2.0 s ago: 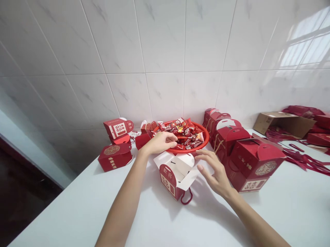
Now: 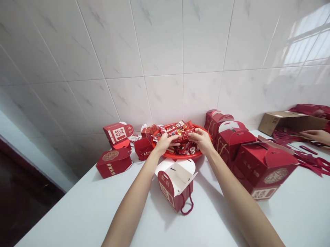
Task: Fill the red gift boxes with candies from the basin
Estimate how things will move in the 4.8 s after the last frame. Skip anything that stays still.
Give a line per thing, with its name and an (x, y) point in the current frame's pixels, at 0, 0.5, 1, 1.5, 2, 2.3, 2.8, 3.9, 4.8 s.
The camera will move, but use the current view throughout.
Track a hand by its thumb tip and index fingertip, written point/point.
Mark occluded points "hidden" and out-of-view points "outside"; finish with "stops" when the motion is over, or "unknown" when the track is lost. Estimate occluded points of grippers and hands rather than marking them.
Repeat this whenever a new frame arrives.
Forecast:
left hand: (181, 134)/(175, 135) (184, 136)/(181, 137) (187, 143)/(186, 136) (186, 143)/(185, 137) (184, 142)/(183, 136) (184, 140)/(183, 134) (181, 136)/(180, 131) (181, 136)/(180, 134) (183, 140)/(181, 138)
right hand: (187, 132)/(192, 133) (184, 137)/(188, 136) (184, 134)/(188, 139) (182, 135)/(184, 139) (181, 139)/(183, 139) (182, 138)/(182, 138) (183, 138)/(180, 135) (183, 136)/(182, 138) (181, 140)/(183, 142)

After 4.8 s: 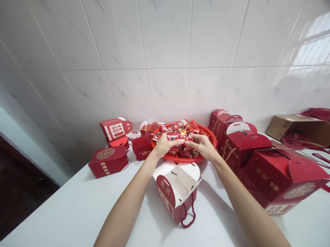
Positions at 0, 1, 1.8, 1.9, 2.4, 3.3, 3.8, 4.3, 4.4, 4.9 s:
left hand: (187, 141)/(183, 138) (183, 140)/(181, 137) (184, 140)/(181, 132) (184, 140)/(181, 132) (183, 139)/(181, 131) (186, 140)/(184, 132) (182, 130)/(182, 134) (183, 139)/(182, 129) (184, 139)/(182, 130) (187, 141)/(183, 134)
right hand: (184, 141)/(186, 143) (186, 140)/(185, 143) (186, 139)/(186, 143) (186, 139)/(186, 143) (185, 139)/(186, 144) (187, 133)/(185, 142) (186, 137)/(184, 134) (185, 137)/(184, 135) (185, 137)/(184, 137) (182, 140)/(185, 139)

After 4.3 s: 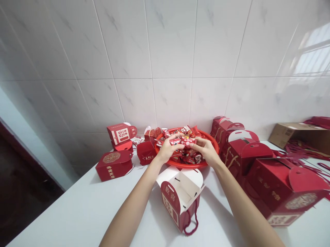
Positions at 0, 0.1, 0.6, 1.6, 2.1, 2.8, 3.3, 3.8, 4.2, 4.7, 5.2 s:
red and white patterned candy packet: (184, 142) (184, 142) (184, 142) (184, 144) (181, 144) (185, 144) (189, 142) (193, 139) (192, 138) (193, 141) (195, 140)
left hand: (187, 146)/(186, 136) (187, 146)/(186, 136) (191, 147)/(186, 140) (183, 134)/(186, 143) (182, 134)/(177, 146) (187, 141)/(185, 142) (182, 139)/(185, 140) (185, 155)/(191, 152) (196, 163)/(193, 155) (195, 152)/(194, 150) (195, 162)/(193, 158)
right hand: (189, 144)/(187, 142) (188, 144)/(188, 144) (186, 147)/(188, 146) (188, 145)/(188, 145) (182, 149)/(185, 149) (185, 147)/(190, 148) (189, 142)/(191, 143) (192, 139)/(195, 141) (191, 139)/(194, 141) (191, 140)/(194, 143) (192, 140)/(196, 143)

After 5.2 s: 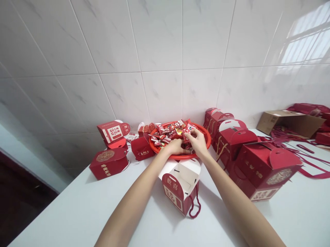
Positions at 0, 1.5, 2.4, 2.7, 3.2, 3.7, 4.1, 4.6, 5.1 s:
red and white patterned candy packet: (188, 132) (200, 131) hidden hidden hidden hidden hidden hidden hidden
left hand: (188, 154)/(186, 150) (190, 151)/(190, 145) (188, 149)/(184, 149) (189, 143)/(181, 143) (183, 132)/(180, 139) unknown
right hand: (185, 133)/(188, 135) (210, 131)/(207, 127) (189, 130)/(189, 127) (189, 135)/(190, 134) (185, 139)/(187, 134) (184, 138)/(187, 136) (187, 134)/(188, 135) (197, 147)/(188, 141) (188, 136)/(192, 142)

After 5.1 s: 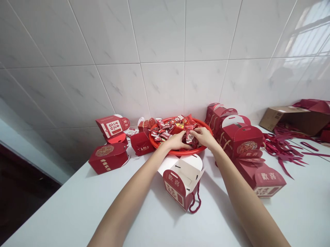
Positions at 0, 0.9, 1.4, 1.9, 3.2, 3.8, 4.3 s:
handful of red wrapped candies: (190, 137) (198, 133) (199, 132) (198, 132) (192, 133) stops
left hand: (191, 149)/(189, 136) (186, 142)/(188, 141) (182, 132)/(182, 132) (182, 130)/(182, 128) (171, 146)/(174, 146) (165, 120)/(170, 119) (165, 119)/(167, 119)
right hand: (189, 132)/(193, 138) (192, 131)/(195, 129) (195, 126)/(194, 128) (194, 119)/(196, 127) (190, 132)/(190, 126) (191, 129)/(192, 128) (191, 128)/(193, 127)

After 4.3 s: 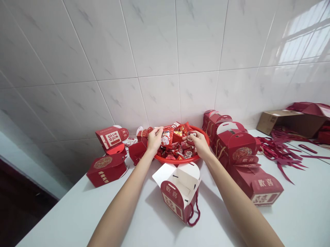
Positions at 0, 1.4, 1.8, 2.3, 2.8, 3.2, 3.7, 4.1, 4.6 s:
left hand: (162, 129)/(165, 128) (179, 134)/(176, 131) (160, 136)/(163, 136) (162, 157)/(165, 153) (163, 143)/(168, 139) (170, 140)/(169, 131) (170, 137)/(169, 133) (167, 139)/(168, 133) (164, 145)/(170, 136)
right hand: (187, 137)/(189, 135) (181, 138)/(180, 138) (184, 133)/(184, 134) stops

